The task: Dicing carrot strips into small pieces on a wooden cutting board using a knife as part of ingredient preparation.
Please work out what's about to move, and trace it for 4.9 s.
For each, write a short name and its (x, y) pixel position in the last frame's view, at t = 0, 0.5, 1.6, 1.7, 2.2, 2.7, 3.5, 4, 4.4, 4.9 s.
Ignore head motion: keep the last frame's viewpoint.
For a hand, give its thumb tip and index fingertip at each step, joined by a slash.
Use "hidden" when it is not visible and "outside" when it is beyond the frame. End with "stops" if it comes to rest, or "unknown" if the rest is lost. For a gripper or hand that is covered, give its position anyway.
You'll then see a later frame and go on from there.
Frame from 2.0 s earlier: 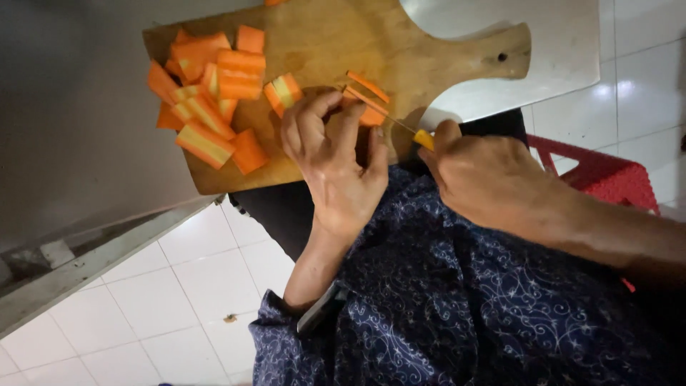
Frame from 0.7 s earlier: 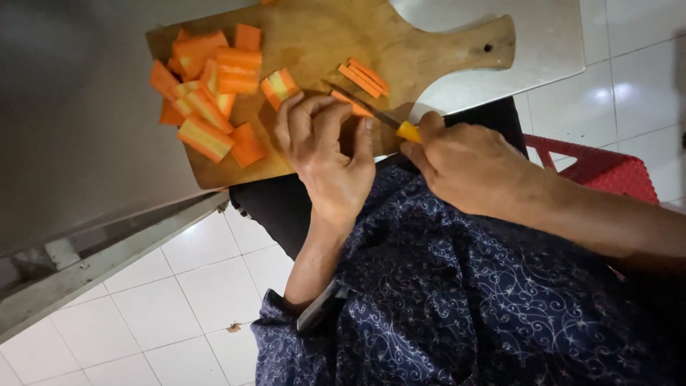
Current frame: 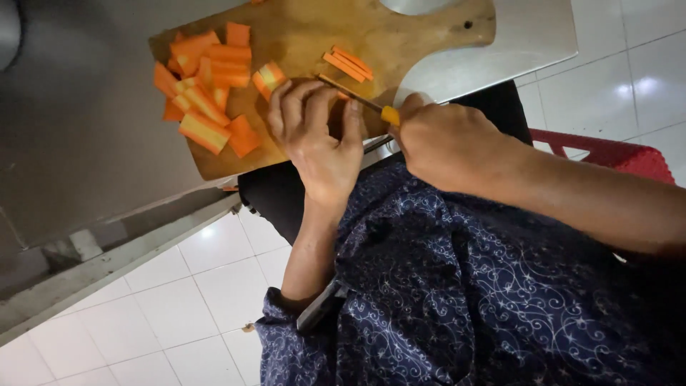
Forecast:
yellow-handled knife: (379, 109) (391, 118) (415, 83) (412, 85) (403, 92) (414, 103) (401, 93) (391, 91) (404, 98) (404, 109)
bunch of thin carrot strips: (346, 73) (344, 79) (364, 86) (364, 87) (364, 87) (364, 87) (360, 83) (361, 83) stops
left hand: (351, 98)/(338, 93) (351, 104)/(329, 90) (370, 105)/(327, 74) (366, 117)/(317, 89) (379, 118)/(332, 87) (365, 103)/(356, 103) (364, 107)/(355, 100) (363, 109)/(361, 103) (361, 103)/(358, 99) (361, 104)/(359, 94)
right hand: (397, 134)/(414, 128) (401, 141)/(426, 135) (438, 107)/(455, 108) (438, 111)/(452, 104) (419, 117)/(440, 108) (432, 127)/(452, 122) (420, 120)/(439, 123) (417, 118)/(435, 112) (418, 123)/(446, 111) (418, 132)/(445, 131)

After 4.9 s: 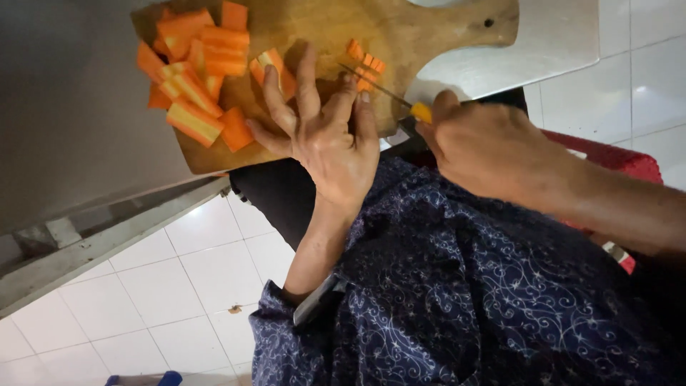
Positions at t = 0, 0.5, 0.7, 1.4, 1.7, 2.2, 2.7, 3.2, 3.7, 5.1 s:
yellow-handled knife: (407, 105) (400, 93) (403, 103) (386, 84) (396, 109) (378, 89) (391, 116) (381, 112) (378, 92) (317, 74)
bunch of thin carrot strips: (364, 69) (361, 78) (361, 77) (360, 66) (363, 64) (363, 59) (363, 61) (361, 61) (357, 61) (341, 97)
left hand: (363, 98)/(360, 86) (364, 98)/(348, 81) (358, 101)/(346, 89) (357, 105)/(354, 113) (358, 108)/(356, 113) (359, 97)/(352, 105) (348, 110)/(341, 107) (353, 106)/(351, 117) (321, 111)/(319, 90) (367, 140)/(401, 136)
right hand: (421, 131)/(449, 131) (413, 122)/(441, 112) (417, 133)/(446, 110) (403, 112)/(405, 79) (410, 134)/(440, 125) (390, 117)/(390, 103) (404, 142)/(433, 132) (403, 139)/(419, 142) (409, 116)/(431, 107) (380, 88)/(327, 48)

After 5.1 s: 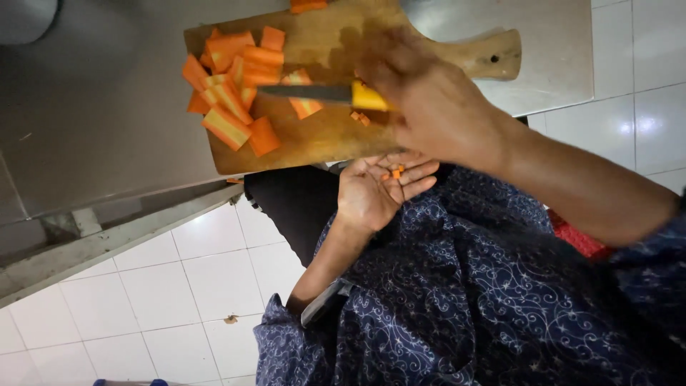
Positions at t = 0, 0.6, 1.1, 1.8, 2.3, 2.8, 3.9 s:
yellow-handled knife: (343, 94) (357, 228) (363, 241) (561, 119) (527, 114) (483, 130) (461, 130)
bunch of thin carrot strips: (362, 116) (372, 144) (378, 163) hidden hidden hidden hidden
ridged orange carrot slab: (262, 66) (262, 66) (262, 66) (262, 66) (262, 66) (262, 61) (357, 90)
carrot slab with yellow core stripe: (302, 93) (302, 93) (302, 93) (302, 93) (302, 93) (302, 93) (319, 99)
left hand: (381, 157)/(413, 155) (371, 158)/(406, 151) (366, 157)/(404, 151) outside outside (274, 76)/(260, 52) (314, 124)/(307, 76)
right hand: (398, 110)/(354, 73) (402, 203)/(360, 180) (393, 210)/(362, 194) (527, 152)/(515, 107) (510, 145)/(505, 112) (480, 156)/(468, 125) (472, 157)/(461, 131)

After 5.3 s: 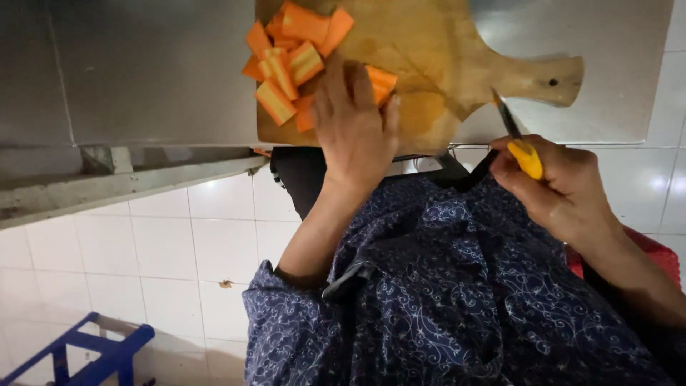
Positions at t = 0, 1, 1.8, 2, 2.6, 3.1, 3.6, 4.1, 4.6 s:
yellow-handled knife: (517, 139) (480, 143) (636, 20) (563, 106) (457, 139) (450, 135) (450, 138) (453, 134) (462, 133)
ridged orange carrot slab: (377, 85) (378, 97) (384, 102) (402, 119) (402, 113) (406, 108) stops
left hand: (397, 99)/(360, 69) (368, 127)/(378, 94) (395, 121)/(383, 84) (417, 132)/(394, 98) (398, 135)/(396, 108) (409, 126)/(401, 106) (400, 132)/(407, 107) (412, 126)/(408, 100) (412, 125)/(405, 104)
right hand: (497, 172)/(494, 149) (485, 174)/(483, 153) (633, 55)/outside (564, 131)/(588, 73) (475, 173)/(465, 124) (464, 166)/(453, 115) (466, 166)/(463, 145) (469, 163)/(470, 148) (472, 165)/(490, 156)

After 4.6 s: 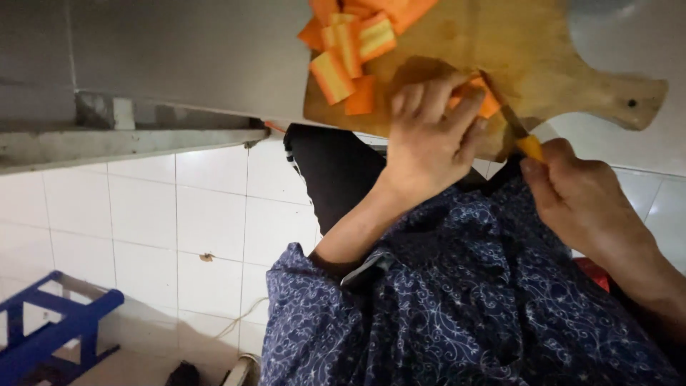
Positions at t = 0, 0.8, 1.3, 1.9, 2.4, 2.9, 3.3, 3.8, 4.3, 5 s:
yellow-handled knife: (520, 133) (527, 127) (505, 135) (502, 133) (506, 134) (497, 131) (493, 146) (490, 134) (496, 143) (504, 129)
left hand: (481, 117)/(480, 92) (467, 117)/(482, 97) (477, 111)/(481, 96) (470, 115)/(485, 95) (472, 115)/(477, 98) (457, 113)/(484, 99) (464, 111)/(482, 95) (468, 109)/(484, 95) (473, 106)/(479, 99) (478, 105)/(478, 104)
right hand: (526, 168)/(544, 162) (533, 163)/(543, 155) (512, 166)/(527, 167) (507, 165)/(520, 164) (510, 166)/(526, 161) (503, 165)/(516, 158) (498, 180)/(511, 168) (494, 162)/(520, 169) (496, 171)/(516, 181) (501, 160)/(514, 169)

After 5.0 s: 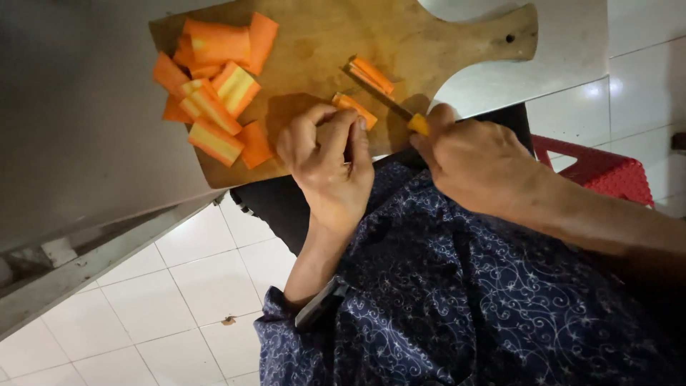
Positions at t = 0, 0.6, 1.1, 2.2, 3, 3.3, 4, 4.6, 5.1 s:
yellow-handled knife: (405, 115) (387, 128) (403, 116) (393, 134) (398, 132) (391, 139) (404, 135) (438, 129) (448, 112)
ridged orange carrot slab: (358, 106) (363, 98) (367, 93) (368, 87) (376, 77) (375, 75) (371, 80) (376, 79) (379, 71)
left hand: (355, 117)/(358, 114) (356, 117)/(359, 113) (356, 115)/(357, 106) (353, 113)/(353, 111) (352, 115)/(351, 108) (350, 117)/(350, 112) (340, 132)/(338, 103) (363, 110)/(358, 113) (381, 87)/(368, 80)
right hand: (416, 146)/(434, 147) (408, 155)/(408, 119) (416, 147)/(427, 132) (409, 160)/(424, 130) (410, 157)/(424, 139) (402, 165)/(425, 141) (426, 150)/(446, 138) (468, 152)/(484, 138) (471, 139)/(495, 129)

